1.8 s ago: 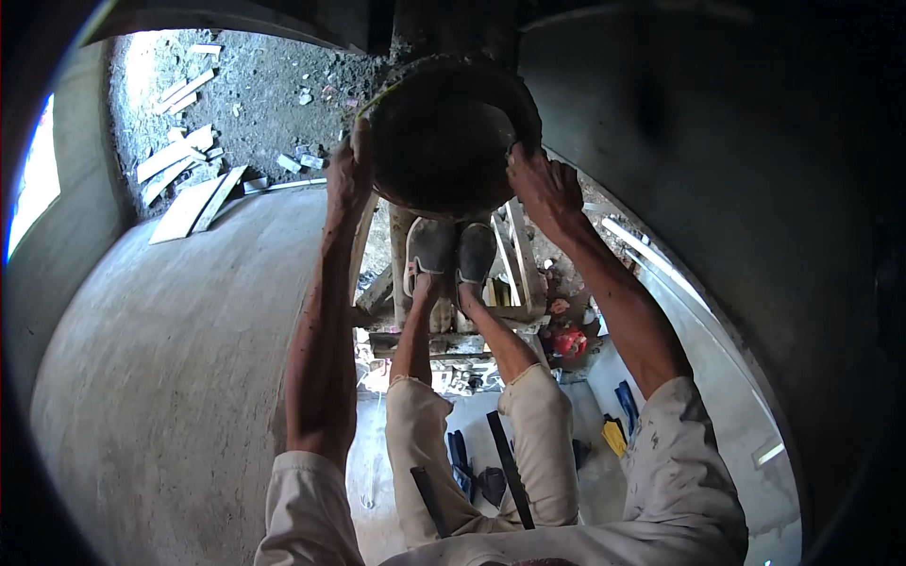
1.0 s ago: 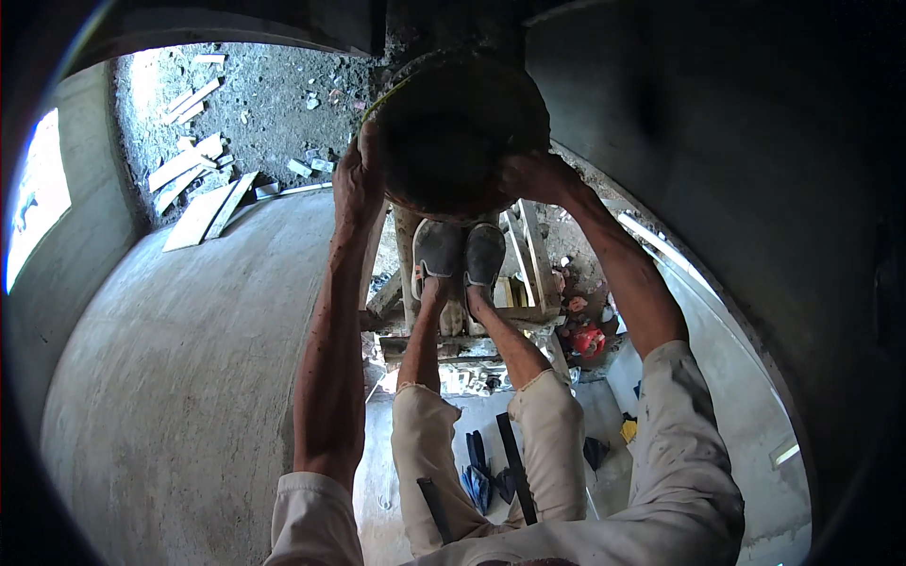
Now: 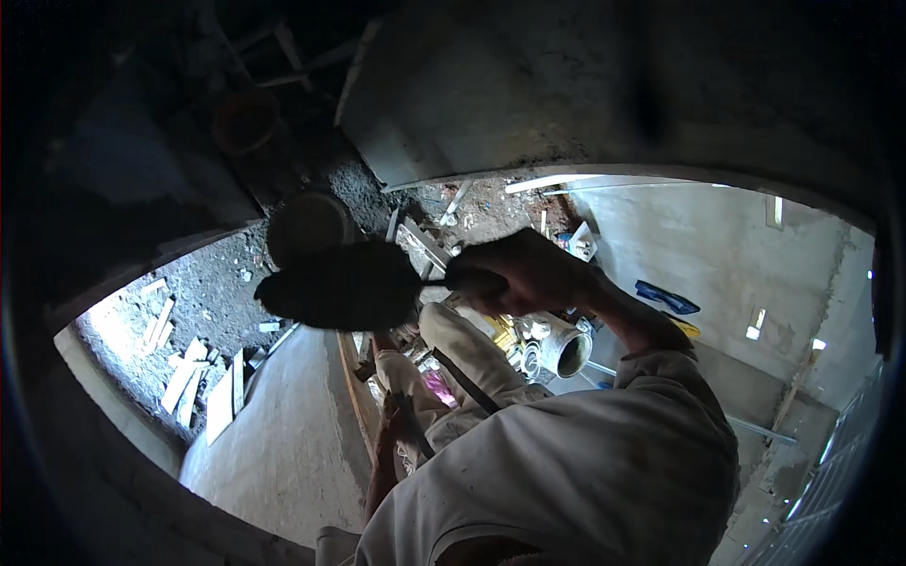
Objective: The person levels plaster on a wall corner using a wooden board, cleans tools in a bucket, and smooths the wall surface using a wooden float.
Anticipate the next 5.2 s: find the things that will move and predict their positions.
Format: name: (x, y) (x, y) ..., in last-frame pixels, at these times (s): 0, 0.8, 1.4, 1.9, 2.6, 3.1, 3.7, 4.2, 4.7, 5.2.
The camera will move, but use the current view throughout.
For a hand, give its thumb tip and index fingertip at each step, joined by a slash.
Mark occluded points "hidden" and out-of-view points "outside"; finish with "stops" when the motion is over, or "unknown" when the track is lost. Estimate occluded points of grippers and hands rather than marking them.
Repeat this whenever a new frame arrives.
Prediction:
pointed metal trowel: (375, 286) (674, 173) (326, 207) (327, 227) (394, 268) (752, 177) (335, 221) (331, 228) (319, 244) (500, 221)
left hand: (400, 403)/(396, 398) (366, 328)/(360, 323) (265, 257)/(278, 263) (283, 238)/(288, 246) (372, 376)/(372, 376) (390, 383)/(381, 377) (249, 284)/(243, 285) (274, 241)/(281, 257) (252, 311)/(253, 301) (397, 409)/(393, 403)
right hand: (472, 300)/(454, 266) (690, 233)/(694, 233) (347, 214)/(339, 204) (350, 211)/(344, 220) (468, 274)/(460, 251) (757, 227)/(759, 211) (371, 229)/(358, 217) (350, 226)/(347, 221) (362, 248)/(348, 231) (572, 269)/(557, 251)

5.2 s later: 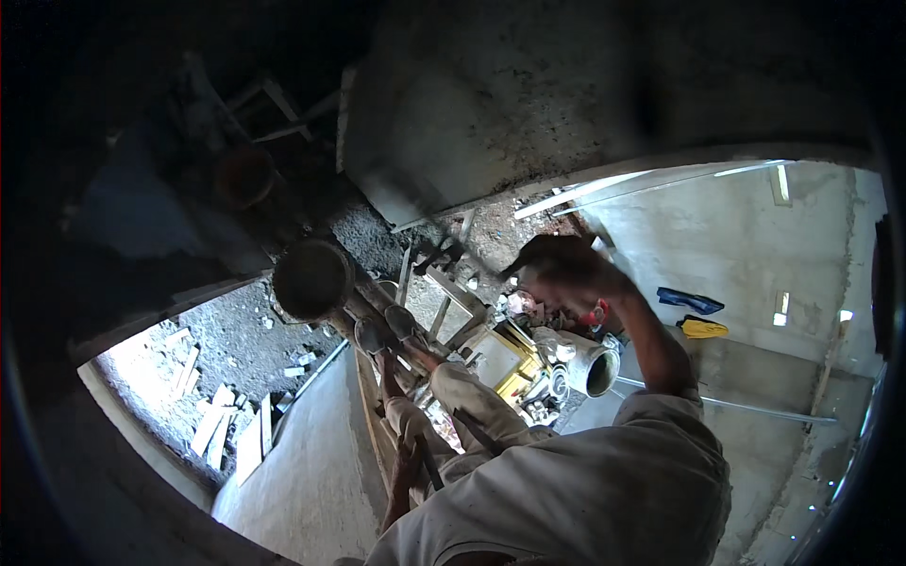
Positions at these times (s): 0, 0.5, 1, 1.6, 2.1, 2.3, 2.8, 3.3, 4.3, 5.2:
pointed metal trowel: (460, 243) (684, 169) (339, 267) (337, 269) (337, 286) (359, 309) (841, 183) (409, 275) (335, 281) (730, 138)
left hand: (411, 438)/(409, 433) (335, 372)/(328, 371) (280, 308)/(277, 311) (294, 286)/(303, 305) (296, 365)/(303, 367) (350, 415)/(352, 412) (355, 371)/(352, 362) (286, 324)/(280, 338) (273, 298)/(284, 304) (345, 414)/(347, 407)
right hand: (538, 280)/(523, 264) (710, 232)/(715, 216) (374, 271)/(363, 263) (355, 268)/(352, 262) (394, 288)/(379, 265) (460, 313)/(441, 281) (855, 229)/(848, 212) (446, 289)/(440, 274) (369, 274)/(356, 262) (729, 117)/(712, 112)

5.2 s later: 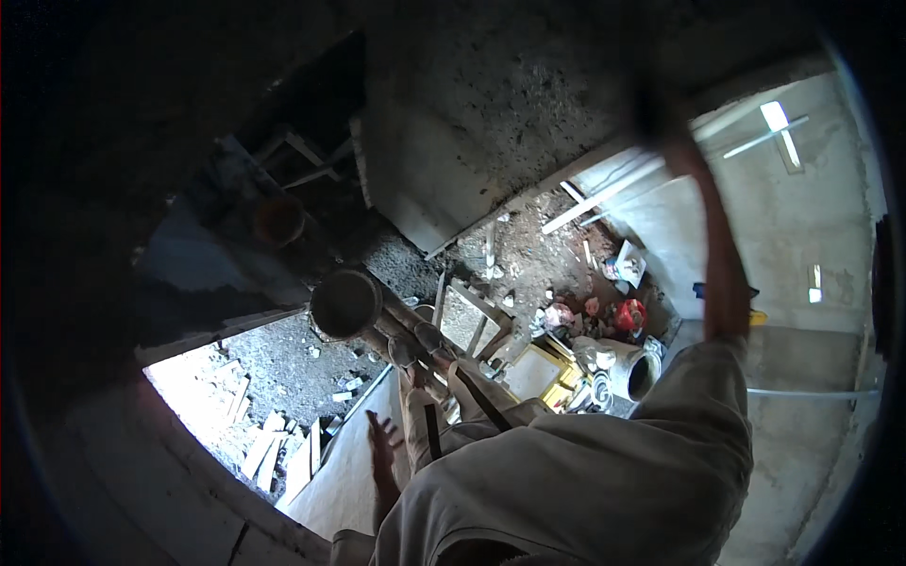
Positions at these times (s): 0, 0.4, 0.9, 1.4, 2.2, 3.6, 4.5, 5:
pointed metal trowel: (648, 113) (528, 159) (428, 311) (356, 271) (338, 305) (388, 293) (361, 304) (347, 298)
left hand: (368, 412)/(375, 410) (347, 396)/(346, 397) (358, 345)/(364, 350) (345, 322)/(339, 323) (335, 382)/(339, 384) (335, 362)/(340, 374) (318, 319)/(328, 325) (333, 393)/(345, 393)
right hand: (638, 94)/(627, 94) (586, 207)/(586, 192) (455, 326)/(450, 310) (369, 271)/(364, 267) (383, 297)/(366, 282) (420, 300)/(413, 289) (386, 294)/(377, 289) (402, 296)/(385, 277)

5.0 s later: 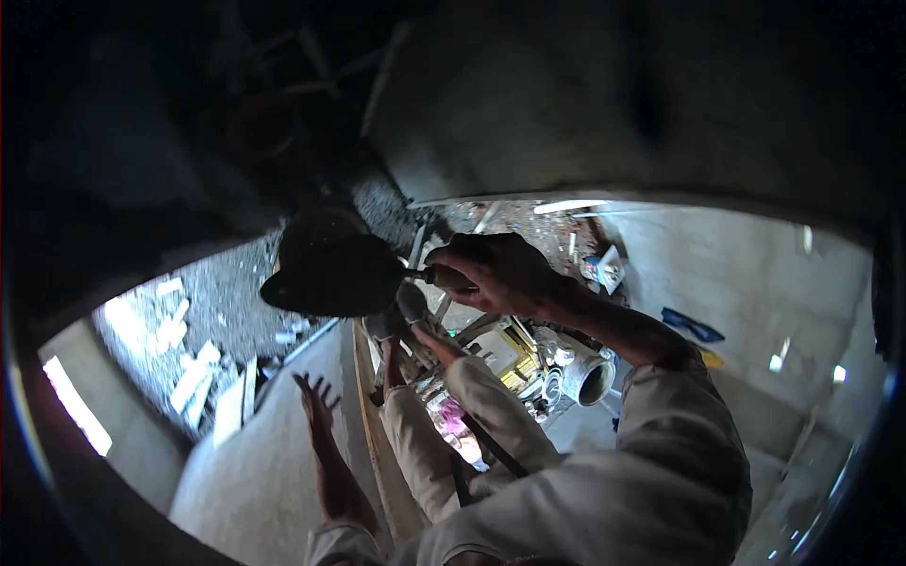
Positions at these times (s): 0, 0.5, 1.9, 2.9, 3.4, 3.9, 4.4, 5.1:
pointed metal trowel: (362, 277) (748, 225) (870, 269) (533, 198) (336, 227) (340, 257) (302, 274) (871, 212)
left hand: (294, 373)/(305, 368) (310, 433)/(319, 417) (329, 400)/(323, 382) (294, 349)/(297, 347) (268, 271)/(283, 283) (283, 262)/(298, 270) (298, 356)/(306, 355) (281, 340)/(283, 341)
right hand: (454, 292)/(437, 257) (782, 275)/(773, 277) unknown

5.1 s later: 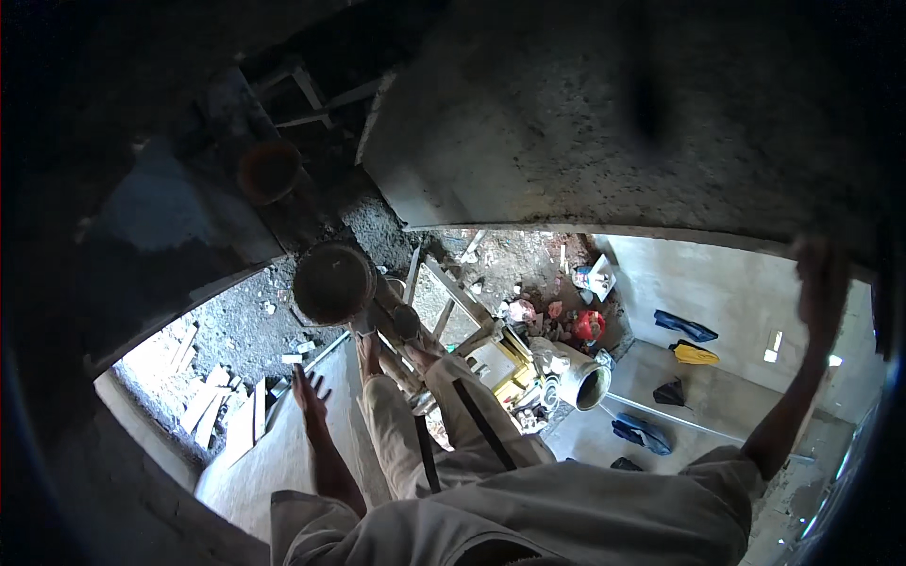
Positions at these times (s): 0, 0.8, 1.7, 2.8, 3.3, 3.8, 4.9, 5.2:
pointed metal trowel: (813, 226) (359, 247) (328, 310) (367, 272) (351, 277) (332, 308) (387, 287) (350, 254)
round mortar bucket with wire handle: (334, 283) (334, 273) (324, 275) (324, 275) (322, 266) stops
left hand: (296, 364)/(296, 365) (298, 295)/(306, 304) (297, 373)/(291, 364) (283, 306)/(290, 313) (306, 296)/(309, 304) (283, 338)/(268, 327) (279, 299)/(279, 307) (291, 303)/(294, 312)
right hand: (802, 243)/(803, 247) (377, 257)/(367, 246) (389, 312)/(376, 291) (402, 280)/(392, 270) (366, 279)/(360, 270) (385, 306)/(370, 288) (427, 294)/(416, 281) (368, 261)/(360, 252)

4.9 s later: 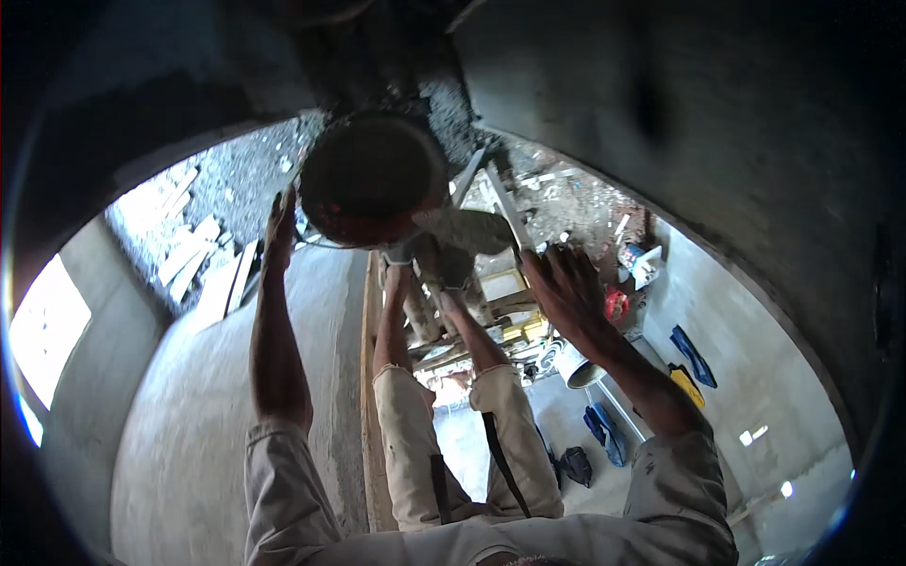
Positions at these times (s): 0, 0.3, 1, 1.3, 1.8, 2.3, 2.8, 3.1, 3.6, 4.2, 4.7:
pointed metal trowel: (484, 235) (433, 148) (366, 249) hidden hidden (479, 228) (424, 158) (409, 193) (363, 354) (775, 398) (431, 180)
round mortar bucket with wire handle: (374, 180) (372, 172) (377, 182) (377, 182) (377, 182) (377, 182) (390, 170) (393, 169) (373, 181) stops
left hand: (295, 187)/(296, 192) (312, 195)/(315, 208) (273, 254)/(287, 241) (346, 367)/(352, 353) (343, 391)/(349, 369) (274, 229)/(270, 235) (335, 194)/(340, 201) (334, 189)/(344, 194) (308, 316)/(314, 297) (354, 376)/(351, 364) (283, 175)/(293, 181)
right hand: (543, 275)/(538, 250) (456, 169)/(449, 152) (471, 272)/(453, 237) unknown

